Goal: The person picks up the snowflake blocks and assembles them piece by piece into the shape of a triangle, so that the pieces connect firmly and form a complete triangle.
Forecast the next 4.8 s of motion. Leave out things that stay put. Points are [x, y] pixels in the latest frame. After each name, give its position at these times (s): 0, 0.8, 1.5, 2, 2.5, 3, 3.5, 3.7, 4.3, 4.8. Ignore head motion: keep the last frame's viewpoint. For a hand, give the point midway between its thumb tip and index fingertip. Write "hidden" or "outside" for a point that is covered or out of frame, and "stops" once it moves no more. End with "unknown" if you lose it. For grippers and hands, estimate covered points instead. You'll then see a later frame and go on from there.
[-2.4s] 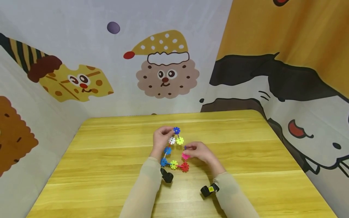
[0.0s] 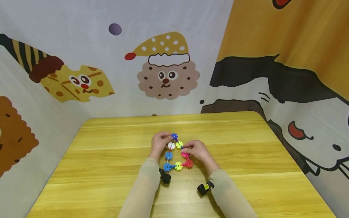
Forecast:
multicolored snowflake block assembly: [172, 156] [171, 156] [170, 155] [169, 155] [170, 155] [169, 156] [169, 156] [169, 157] [166, 151] [167, 150]
pink snowflake block: [185, 155] [184, 155] [183, 156] [183, 156] [185, 159] [184, 161] [186, 165] [186, 166] [183, 162] [182, 163]
dark blue snowflake block: [182, 148] [183, 148] [181, 149] [179, 152] [177, 156] stops
left hand: [173, 137] [173, 138] [173, 139] [172, 139] [174, 140] [173, 139] [174, 144] [180, 157] [180, 167] [178, 168]
right hand: [183, 150] [183, 150] [182, 148] [182, 148] [182, 151] [185, 159] [186, 159] [185, 163] [183, 160] [182, 161]

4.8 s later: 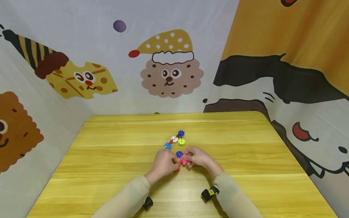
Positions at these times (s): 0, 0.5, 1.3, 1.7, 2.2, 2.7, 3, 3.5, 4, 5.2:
pink snowflake block: [184, 161] [184, 160] [185, 152] [185, 149] [187, 148] [185, 146] [182, 146] [181, 145] stops
left hand: [180, 167] [180, 166] [179, 155] [179, 141] [182, 143] [179, 143] [179, 144] stops
right hand: [184, 159] [184, 159] [186, 151] [187, 148] [190, 148] [187, 147] [185, 148] [183, 148] [182, 148] [185, 150]

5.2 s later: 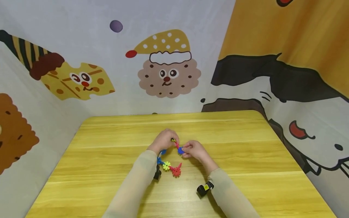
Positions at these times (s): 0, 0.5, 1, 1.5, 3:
left hand: [178, 145] [179, 146] [179, 143] [178, 165] [178, 162]

